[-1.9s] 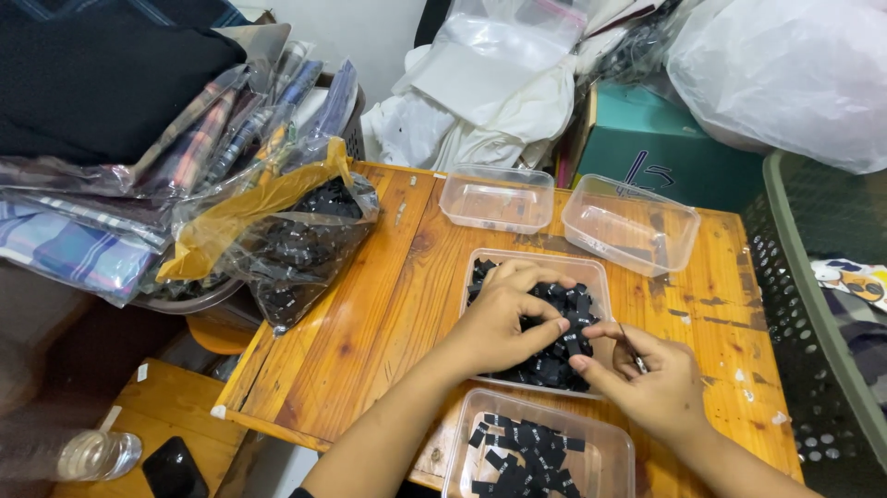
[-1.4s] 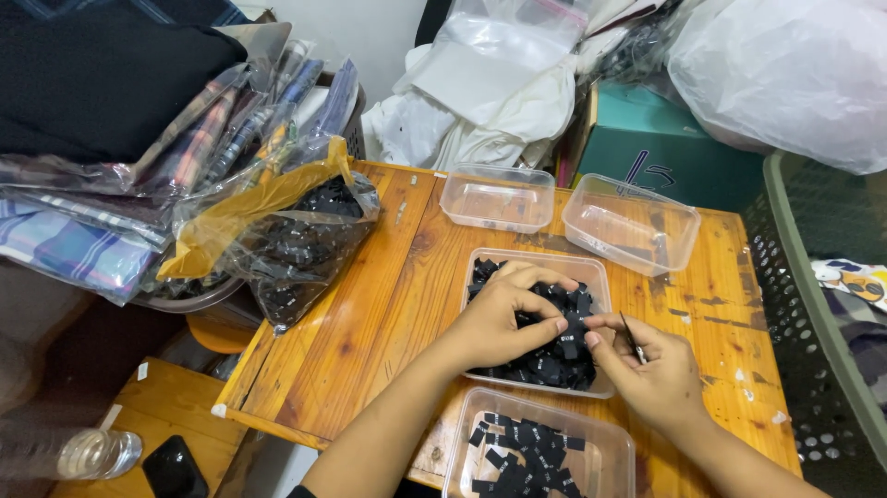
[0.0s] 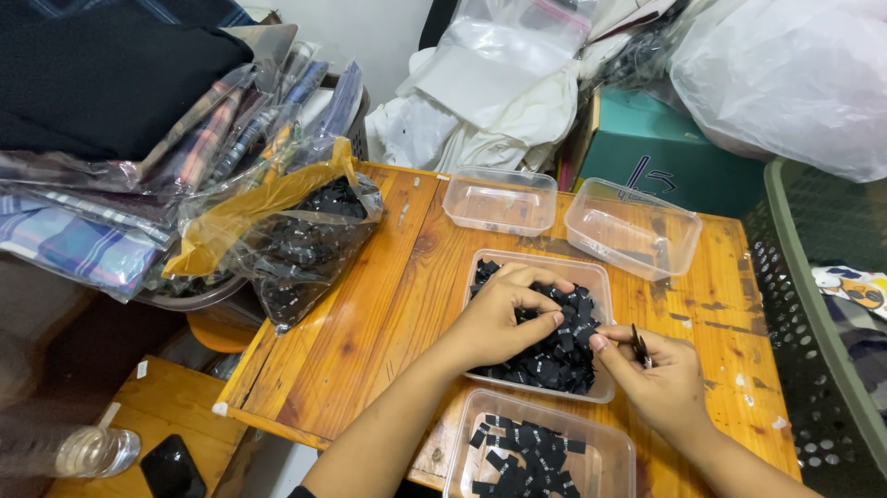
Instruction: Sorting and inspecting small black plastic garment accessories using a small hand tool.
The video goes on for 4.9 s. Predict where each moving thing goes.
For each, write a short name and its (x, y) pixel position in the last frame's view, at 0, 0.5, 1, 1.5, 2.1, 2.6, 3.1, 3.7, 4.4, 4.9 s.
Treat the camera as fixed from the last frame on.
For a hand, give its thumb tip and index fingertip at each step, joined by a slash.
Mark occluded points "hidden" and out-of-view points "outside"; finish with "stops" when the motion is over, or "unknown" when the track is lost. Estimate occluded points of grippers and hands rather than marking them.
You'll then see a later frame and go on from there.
black thread snips: (640, 347) (644, 341) (644, 339) (643, 340) (641, 338) (642, 338) (643, 339) (650, 333) stops
left hand: (561, 316)/(566, 321) (552, 305)/(556, 313) (545, 293)/(544, 303) (552, 295)/(531, 310) (524, 261)/(498, 295) (520, 271)/(504, 312) (539, 294)/(546, 282) (509, 250)/(525, 267) (581, 318)/(550, 299) (569, 306)/(562, 310)
right hand: (598, 344)/(596, 338) (607, 338)/(603, 334) (607, 337)/(602, 336) (604, 337)/(602, 333) (604, 336)/(602, 333) (605, 337)/(602, 334) (605, 337)/(602, 334) (614, 331)/(611, 332) stops

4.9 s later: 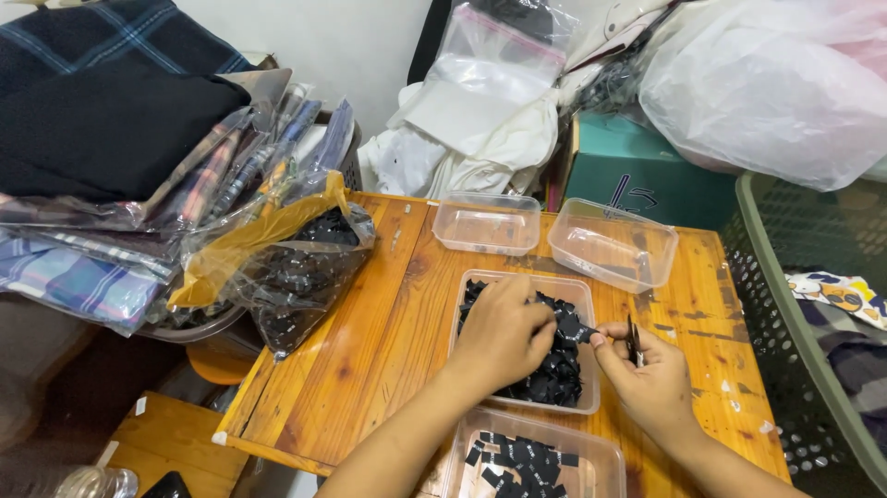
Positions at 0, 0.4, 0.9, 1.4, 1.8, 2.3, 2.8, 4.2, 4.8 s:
black thread snips: (633, 343) (635, 350) (620, 388) (606, 434) (604, 424) (606, 437) (608, 412) (579, 475) (573, 471)
small black fabric label: (583, 335) (584, 343) (559, 397) (538, 444) (548, 423) (569, 448) (556, 438) (544, 453) (544, 450)
left hand: (550, 320)/(545, 325) (496, 320)/(503, 330) (502, 398)/(511, 411) (500, 386)/(563, 431) (551, 441)/(569, 448) (554, 448)/(558, 454) (548, 447)/(547, 452) (545, 455)/(543, 472) (546, 457)/(539, 472)
right hand: (598, 341)/(595, 342) (597, 349)/(593, 347) (581, 397)/(577, 403) (557, 442)/(555, 446) (554, 439)/(550, 440) (562, 455)/(575, 474) (572, 419)/(567, 436) (566, 450)/(573, 495) (561, 448)/(587, 496)

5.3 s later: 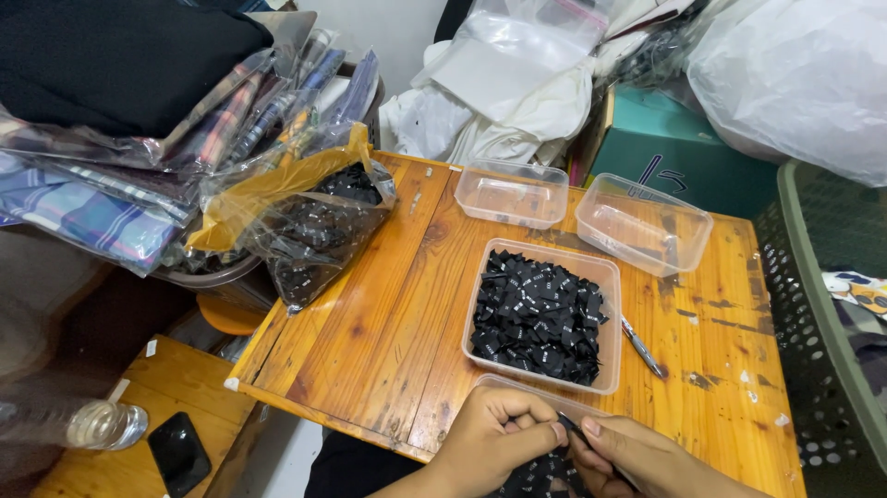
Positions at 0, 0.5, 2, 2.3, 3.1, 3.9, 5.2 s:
black thread snips: (589, 443) (588, 441) (597, 433) (613, 409) (626, 382) (617, 387) (621, 405)
small black fabric label: (564, 422) (563, 421) (564, 426) (575, 427) (580, 408) (577, 420) (571, 414)
left hand: (566, 429)/(558, 443) (566, 428)/(555, 445) (565, 429)/(559, 441) (575, 434)/(568, 445) (561, 416)/(562, 421) (568, 429)/(560, 433) (553, 397)/(562, 397)
right hand: (580, 420)/(604, 466) (579, 419)/(605, 467) (587, 407)/(604, 461) (586, 411)/(577, 424) (597, 390)/(593, 404) (585, 394)/(573, 406) (578, 416)/(578, 423)

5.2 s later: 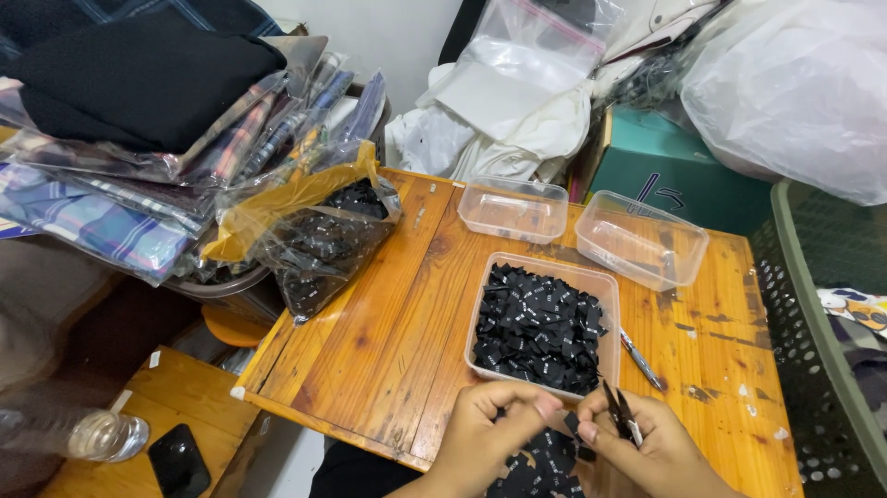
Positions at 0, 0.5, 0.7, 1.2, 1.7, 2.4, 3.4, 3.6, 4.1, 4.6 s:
black thread snips: (621, 414) (624, 411) (619, 417) (619, 407) (590, 441) stops
small black fabric label: (572, 422) (572, 432) (573, 442) (569, 430) (561, 426) stops
left hand: (554, 404)/(563, 405) (576, 437)/(569, 443) (580, 439)/(570, 452) (568, 435)/(558, 442) (560, 432)/(549, 438) stops
right hand: (579, 424)/(579, 431) (580, 423)/(572, 416) (573, 430)/(574, 439) (579, 418)/(579, 425) (585, 413)/(582, 476) (580, 420)/(605, 474) (577, 422)/(605, 469) (577, 420)/(607, 468) stops

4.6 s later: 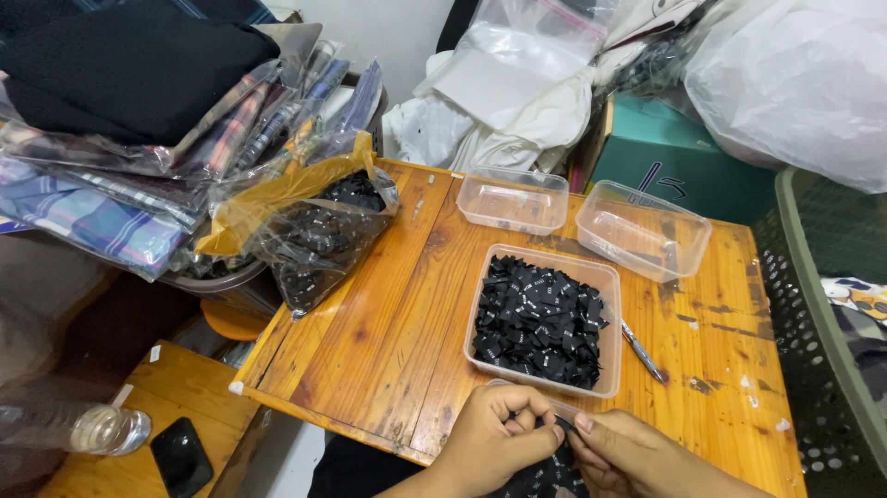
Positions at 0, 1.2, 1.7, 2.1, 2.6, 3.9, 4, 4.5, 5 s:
black thread snips: (585, 440) (612, 431) (626, 413) (633, 396) (623, 403) (587, 433) stops
small black fabric label: (561, 423) (547, 407) (564, 411) (578, 414) (573, 426) (564, 414) stops
left hand: (561, 430)/(548, 437) (544, 402)/(566, 379) (548, 409)/(571, 396) (587, 423)/(589, 424) (579, 431)/(575, 444) (563, 418)/(568, 435) stops
right hand: (574, 416)/(608, 458) (564, 435)/(560, 399) (573, 421)/(568, 411) (584, 407)/(584, 416) (576, 417)/(577, 428) (581, 405)/(594, 464) stops

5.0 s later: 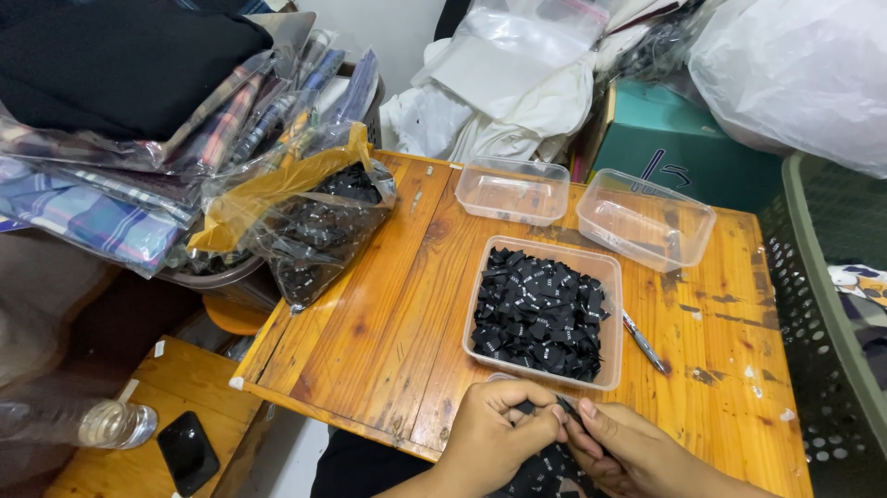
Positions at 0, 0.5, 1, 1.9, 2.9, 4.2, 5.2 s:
black thread snips: (585, 425) (585, 424) (593, 420) (622, 391) (615, 407) (607, 432) hidden
small black fabric label: (561, 405) (561, 405) (560, 407) (570, 406) (567, 417) (547, 424) (571, 415)
left hand: (560, 410)/(565, 427) (564, 410)/(566, 427) (560, 409)/(562, 423) (560, 413)/(559, 416) (551, 411)/(553, 419) (523, 386)/(571, 374) (570, 430)/(571, 412)
right hand: (579, 398)/(595, 455) (579, 398)/(597, 456) (591, 393)/(592, 450) (586, 398)/(583, 405) (571, 422)/(572, 426) (559, 425)/(566, 427) (584, 438)/(568, 424)

